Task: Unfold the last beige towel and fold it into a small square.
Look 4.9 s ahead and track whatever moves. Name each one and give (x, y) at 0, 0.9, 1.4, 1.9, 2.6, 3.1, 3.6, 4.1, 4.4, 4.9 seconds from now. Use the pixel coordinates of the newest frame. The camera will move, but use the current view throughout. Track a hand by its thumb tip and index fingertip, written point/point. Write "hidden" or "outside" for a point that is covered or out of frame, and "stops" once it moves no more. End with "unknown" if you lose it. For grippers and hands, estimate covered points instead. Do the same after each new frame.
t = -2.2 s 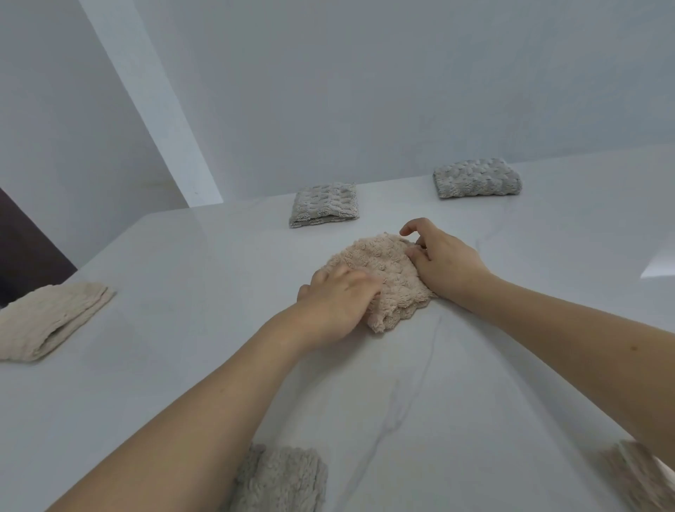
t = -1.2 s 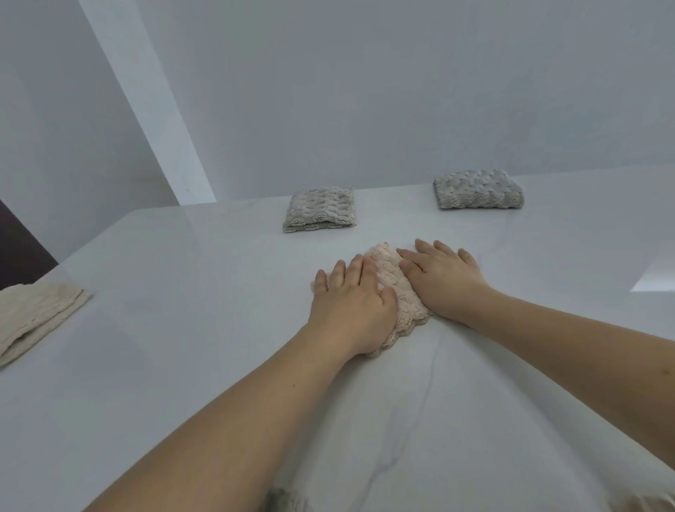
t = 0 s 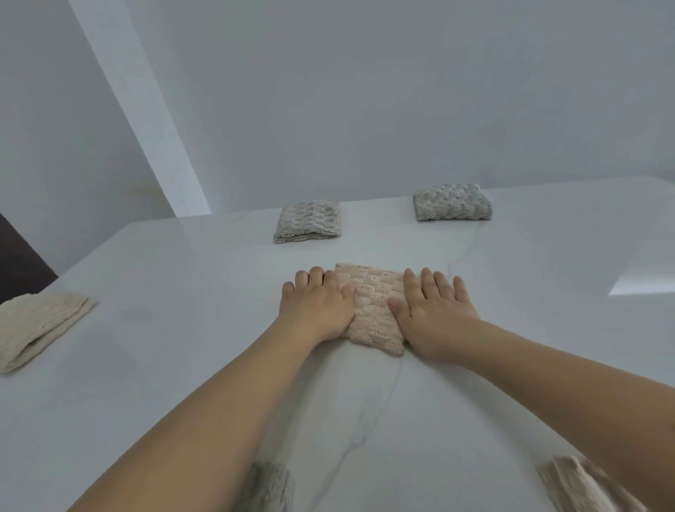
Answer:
beige textured towel: (371, 306) (362, 253) (468, 236) (547, 259) outside outside outside outside outside outside
left hand: (345, 284)/(330, 274) (326, 207)/(353, 234) (452, 201)/(458, 212) (520, 215)/(518, 226) outside/(652, 224) outside outside outside outside outside
right hand: (396, 296)/(414, 270) (384, 197)/(375, 202) (505, 172)/(494, 179) (591, 202)/(590, 213) outside outside outside outside outside outside

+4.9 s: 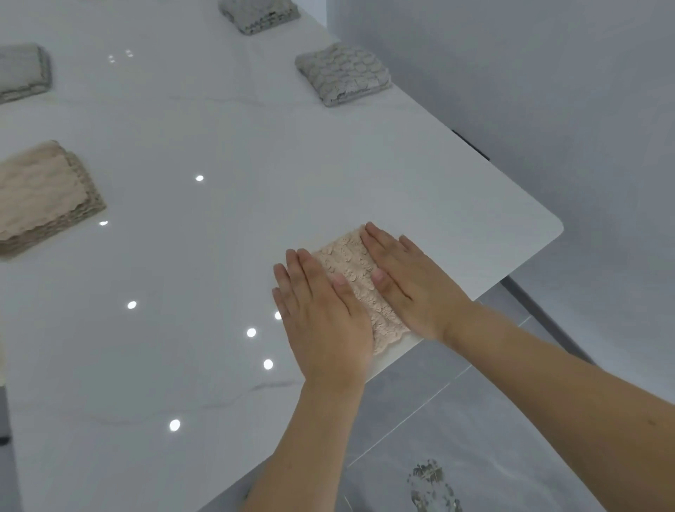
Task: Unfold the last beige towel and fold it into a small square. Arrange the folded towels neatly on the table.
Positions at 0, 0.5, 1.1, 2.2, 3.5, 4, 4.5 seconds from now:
beige textured towel: (355, 290) (364, 299) (366, 294) (396, 288) stops
beige textured towel: (42, 197) (42, 197) (42, 197) (42, 197) (62, 213) (88, 224) (79, 217)
left hand: (330, 280)/(298, 253) (311, 264)/(290, 234) (343, 261)/(366, 225) (177, 196)/(195, 158) (10, 148)/(50, 128) (34, 168)/(73, 150) outside/(4, 127)
right hand: (374, 269)/(363, 231) (447, 250)/(449, 229) (383, 287)/(430, 275) (223, 220)/(262, 185) (41, 177)/(89, 168) (56, 194)/(110, 184) (55, 171)/(108, 162)

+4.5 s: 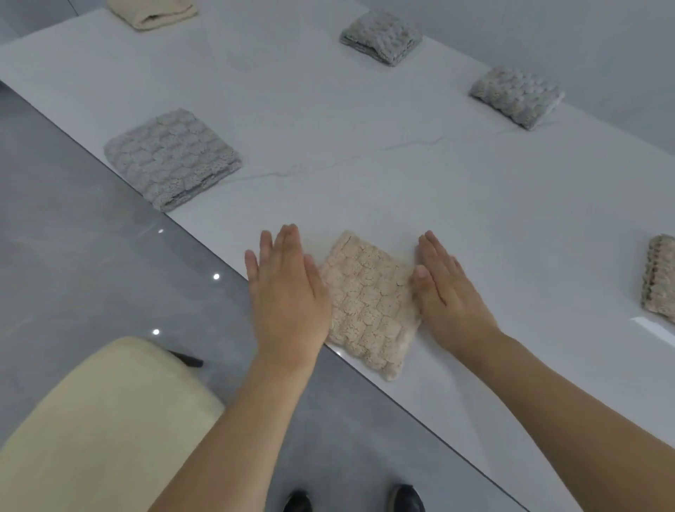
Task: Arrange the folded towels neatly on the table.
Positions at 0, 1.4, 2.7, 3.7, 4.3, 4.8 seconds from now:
beige textured towel: (369, 304) (371, 300) (348, 276) stops
gray textured towel: (173, 158) (173, 158) (207, 176) (223, 188) (223, 166) (220, 177)
left hand: (297, 257)/(285, 227) (348, 302)/(308, 273) (152, 118)/(158, 91) (164, 131)/(184, 112) (142, 133)/(115, 121) (156, 151)/(131, 141)
right hand: (419, 265)/(422, 238) (396, 261)/(383, 227) (202, 157)/(243, 143) (212, 167)/(247, 151) (194, 128)/(184, 106) (199, 137)/(190, 113)

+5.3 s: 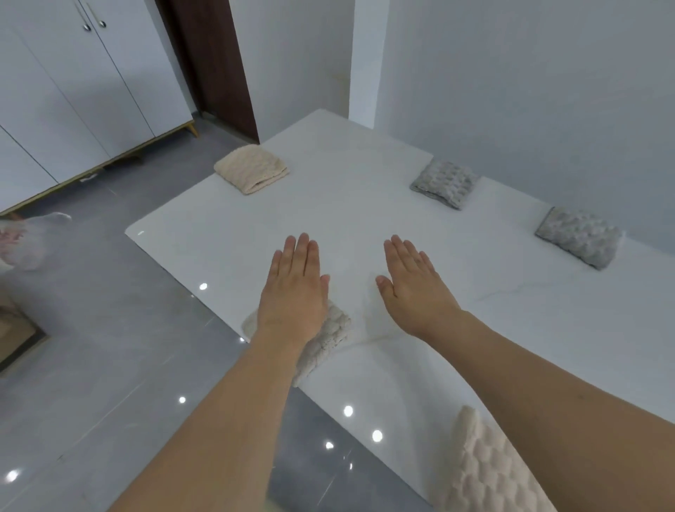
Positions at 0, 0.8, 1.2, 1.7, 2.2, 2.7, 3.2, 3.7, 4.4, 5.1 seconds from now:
left hand: (321, 271)/(306, 237) (268, 195)/(235, 161) (151, 144)/(116, 119) (68, 70)/(35, 44) outside outside outside outside (163, 35)/(179, 21) (246, 146)/(258, 139)
right hand: (383, 274)/(391, 240) (356, 199)/(347, 153) (214, 128)/(204, 85) (125, 58)/(114, 19) (30, 23)/outside (9, 6)/outside outside outside (192, 64)/(222, 60) (261, 159)/(279, 154)

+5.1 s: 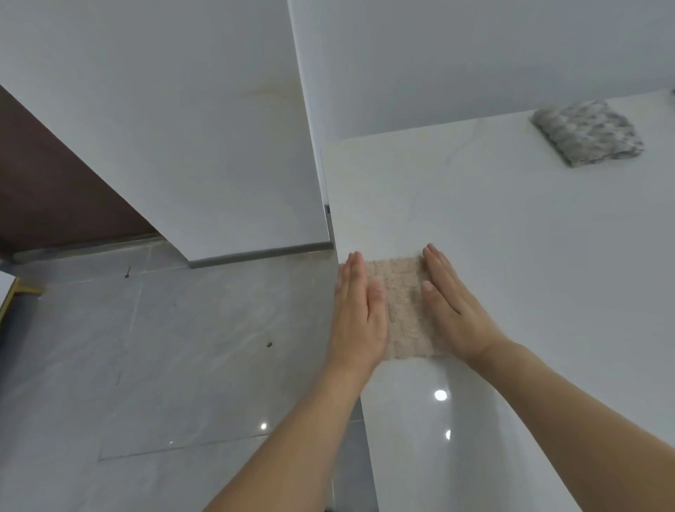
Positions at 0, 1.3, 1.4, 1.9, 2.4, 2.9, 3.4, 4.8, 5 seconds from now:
beige textured towel: (403, 307) (393, 321) (393, 320) (404, 329) (404, 329) (404, 329) (404, 329) hidden hidden
left hand: (377, 280)/(358, 252) (418, 270)/(445, 255) (417, 274)/(444, 258) (418, 244)/(436, 216) (413, 155)/(425, 128) (438, 146)/(454, 123) (471, 131)/(490, 110) (584, 121)/(606, 107) (582, 121)/(603, 106)
right hand: (425, 281)/(426, 250) (444, 308)/(494, 309) (443, 308)/(491, 310) (463, 282)/(506, 276) (457, 190)/(495, 178) (478, 181)/(514, 174) (512, 179)/(551, 178) (601, 140)/(640, 143) (600, 142)/(638, 145)

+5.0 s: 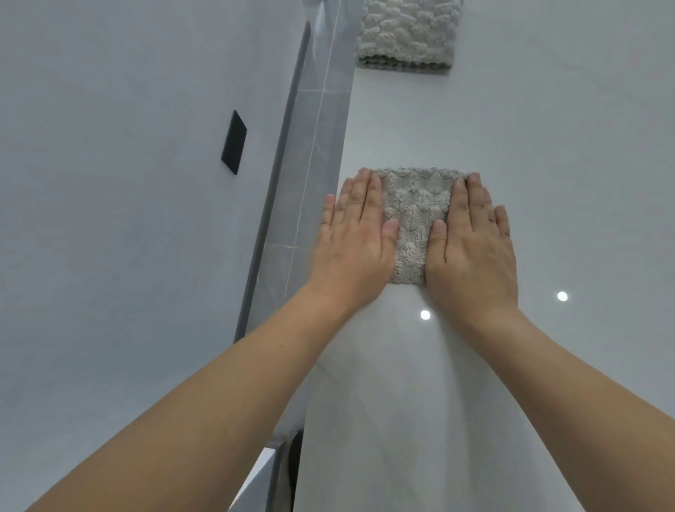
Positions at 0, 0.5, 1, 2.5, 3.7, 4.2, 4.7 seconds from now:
gray textured towel: (415, 224) (408, 225) (422, 229) (413, 232) (408, 211) stops
left hand: (389, 218)/(372, 173) (380, 217)/(376, 166) (408, 207)/(411, 161) (440, 183)/(474, 161) (431, 121)/(472, 98) outside outside
right hand: (442, 222)/(466, 181) (440, 220)/(463, 180) (472, 222)/(498, 191) (497, 225)/(526, 207) (488, 139)/(553, 146) (443, 20)/(493, 27) (439, 16)/(483, 32)

